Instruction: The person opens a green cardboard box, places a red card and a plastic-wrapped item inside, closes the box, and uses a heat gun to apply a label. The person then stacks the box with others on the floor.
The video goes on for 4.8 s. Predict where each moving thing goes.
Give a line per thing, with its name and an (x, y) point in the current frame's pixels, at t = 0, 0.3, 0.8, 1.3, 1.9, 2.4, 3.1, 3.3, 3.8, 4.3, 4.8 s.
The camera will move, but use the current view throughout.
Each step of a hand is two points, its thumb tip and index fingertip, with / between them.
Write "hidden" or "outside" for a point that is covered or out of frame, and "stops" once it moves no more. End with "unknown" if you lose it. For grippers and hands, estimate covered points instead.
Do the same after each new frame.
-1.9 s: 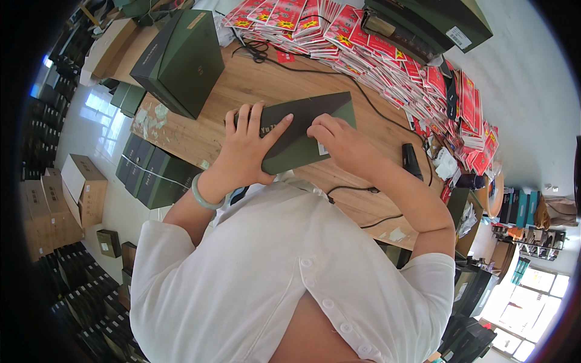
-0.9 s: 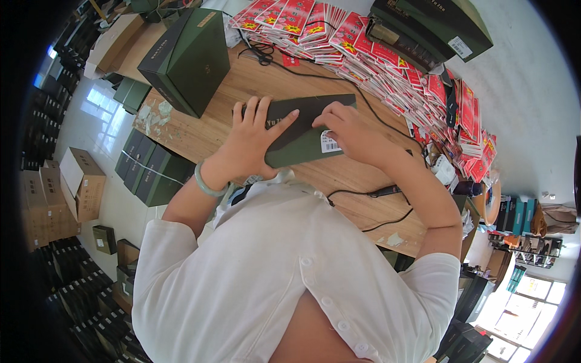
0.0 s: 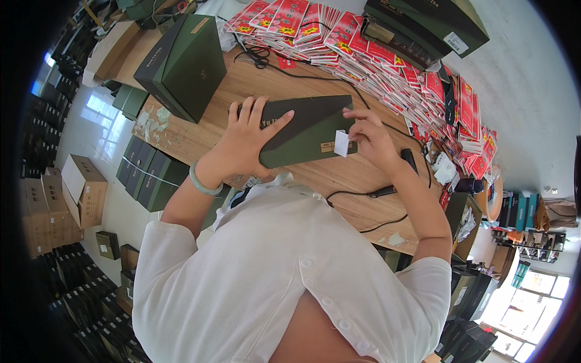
green shoebox with shipping label: (301, 131) (303, 128) (320, 103) (326, 91) stops
green and black shoebox: (182, 67) (182, 67) (182, 67) (176, 64) (199, 98) (204, 98) (204, 100) stops
white barcode label: (341, 142) (359, 139) (377, 122) (348, 135) (252, 109) (231, 111) (231, 116) (228, 116) (227, 113) (228, 116) (239, 116)
left hand: (270, 172)/(294, 114) (269, 169)/(293, 113) (304, 120)/(317, 76) (194, 54)/(170, 27) (176, 124)/(200, 77) (194, 130)/(210, 94) (195, 128)/(212, 95) (197, 128)/(212, 96) (210, 137)/(221, 105) (207, 143)/(220, 124) (238, 145)/(229, 99)
right hand: (355, 137)/(352, 136) (373, 130)/(375, 129) (377, 130)/(394, 110) (344, 144)/(364, 120) (253, 117)/(251, 88) (223, 113)/(233, 83) (226, 114)/(239, 93) (226, 114)/(239, 93) (235, 98)/(239, 88) (229, 93)/(243, 85) (226, 79)/(248, 98)

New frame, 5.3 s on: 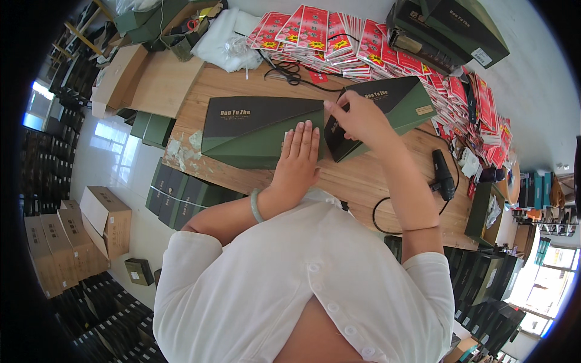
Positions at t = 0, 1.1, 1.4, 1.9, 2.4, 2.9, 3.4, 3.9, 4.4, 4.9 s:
green shoebox with shipping label: (386, 111) (386, 111) (386, 111) (386, 111) (386, 111) (386, 111) (376, 115) (389, 172) (365, 167) (291, 219)
green and black shoebox: (263, 132) (263, 133) (262, 135) (262, 146) (234, 136) (220, 106) (211, 104) (204, 102) (198, 105) (198, 105)
white barcode label: hidden (300, 148) (298, 154) (292, 166) (259, 162) hidden hidden hidden hidden hidden
left hand: (317, 171)/(317, 131) (291, 177)/(309, 154) (280, 183)/(294, 158) (204, 138)/(193, 119) (181, 140)/(184, 124) (223, 138)/(219, 123) (234, 135)/(235, 128) (222, 143)/(224, 132) (309, 208)/(302, 189) (264, 266)/(251, 245)
right hand: (326, 105)/(342, 109) (311, 135)/(319, 121) (306, 158)/(319, 127) (306, 176)/(326, 137) (271, 170)/(287, 131) (255, 154)/(265, 141) (373, 114)/(394, 105) (432, 203)/(426, 208) (399, 210)/(405, 194) (359, 236)/(344, 216)

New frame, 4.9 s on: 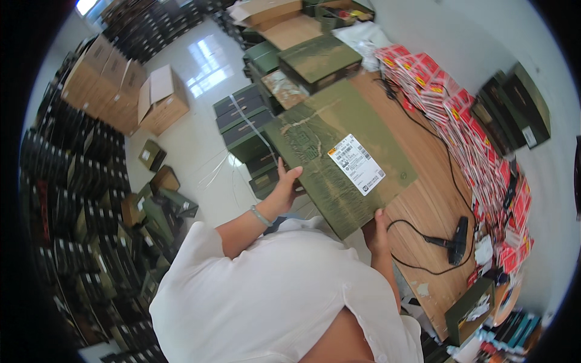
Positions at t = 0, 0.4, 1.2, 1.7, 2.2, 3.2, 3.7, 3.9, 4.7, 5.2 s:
green shoebox with shipping label: (340, 159) (247, 176) (134, 231) (231, 304) (231, 304) (231, 304) (231, 304) (231, 304) (231, 304) hidden
left hand: (299, 166)/(295, 158) (221, 193)/(231, 202) (131, 241)/(149, 250) (198, 207)/(205, 208) (216, 233)/(220, 237) (245, 311)/(245, 311) (249, 317)/(249, 315) (247, 312)/(247, 310) (195, 267)/(196, 264) (208, 237)/(210, 233)
right hand: (380, 211)/(374, 198) (366, 222)/(366, 219) (283, 183)/(289, 177) (292, 190)/(300, 185) (305, 218)/(313, 213) (323, 223)/(326, 218) (311, 222)/(312, 216) (319, 232)/(321, 227) (278, 229)/(284, 224) (278, 175)/(282, 173)

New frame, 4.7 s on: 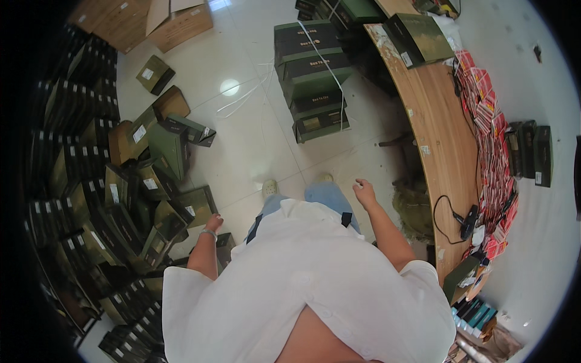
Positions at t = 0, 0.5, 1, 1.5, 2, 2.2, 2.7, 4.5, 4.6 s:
green and black shoebox: (315, 76) (315, 76) (315, 76) (315, 76) (315, 76) (315, 76) (315, 76) (330, 89) (334, 90)
white plastic strap: (322, 59) (322, 59) (317, 54) outside outside outside outside hidden hidden
left hand: (222, 219)/(221, 215) (259, 186)/(259, 180) (243, 139)/(247, 140) (232, 95)/(235, 98) (223, 106)/(225, 108) (223, 101)/(227, 101) (225, 103)/(228, 104) (255, 70)/(258, 71) (262, 67)/(265, 69)
right hand: (353, 185)/(357, 179) (340, 124)/(341, 122) (331, 106)/(333, 106) (238, 57)/(232, 56) (310, 63)/(313, 56) (308, 60)/(310, 53) (331, 54)/(339, 52) (351, 97)/(356, 120) (357, 101)/(357, 124)

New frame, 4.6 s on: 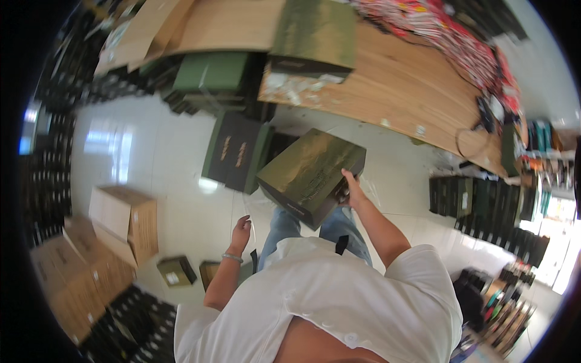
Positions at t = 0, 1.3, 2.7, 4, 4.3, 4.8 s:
green and black shoebox: (312, 177) (404, 97) (383, 85) (424, 88) (437, 84) (424, 63)
left hand: (247, 225)/(248, 218) (352, 106)/(348, 110) (356, 78)/(337, 72) (349, 76)/(359, 82) (375, 85)/(367, 84) (372, 93)/(363, 85)
right hand: (341, 172)/(353, 172) (427, 148)/(435, 146) (481, 144)/(488, 140) (448, 119)/(439, 119) (471, 107)/(466, 103) (421, 62)/(428, 58)

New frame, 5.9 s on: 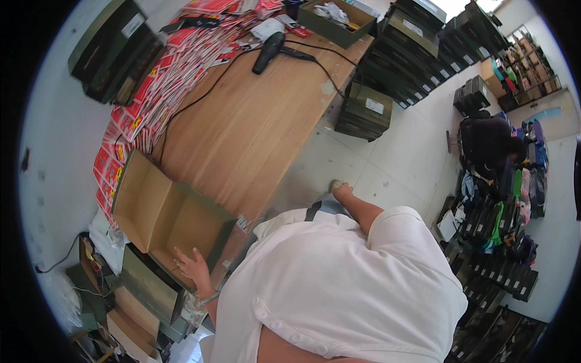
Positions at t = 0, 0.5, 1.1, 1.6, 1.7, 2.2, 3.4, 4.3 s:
green and black shoebox: (172, 222) (170, 210) stops
green shoebox with shipping label: (369, 108) (369, 108) (369, 108) (369, 108) (369, 108) (366, 107) (336, 97) (254, 87)
left hand: (194, 250)/(174, 248) (297, 181)/(283, 167) (345, 137)/(338, 132) (337, 115)/(336, 120) (333, 111)/(330, 118) (339, 101)/(338, 109) (280, 130)/(281, 132) (192, 151)/(205, 142)
right hand: (334, 189)/(343, 184) (390, 178)/(392, 178) (399, 189)/(397, 193) (394, 141)/(394, 147) (389, 134)/(389, 140) (381, 127)/(374, 131) (364, 92)/(347, 105) (282, 44)/(278, 64)

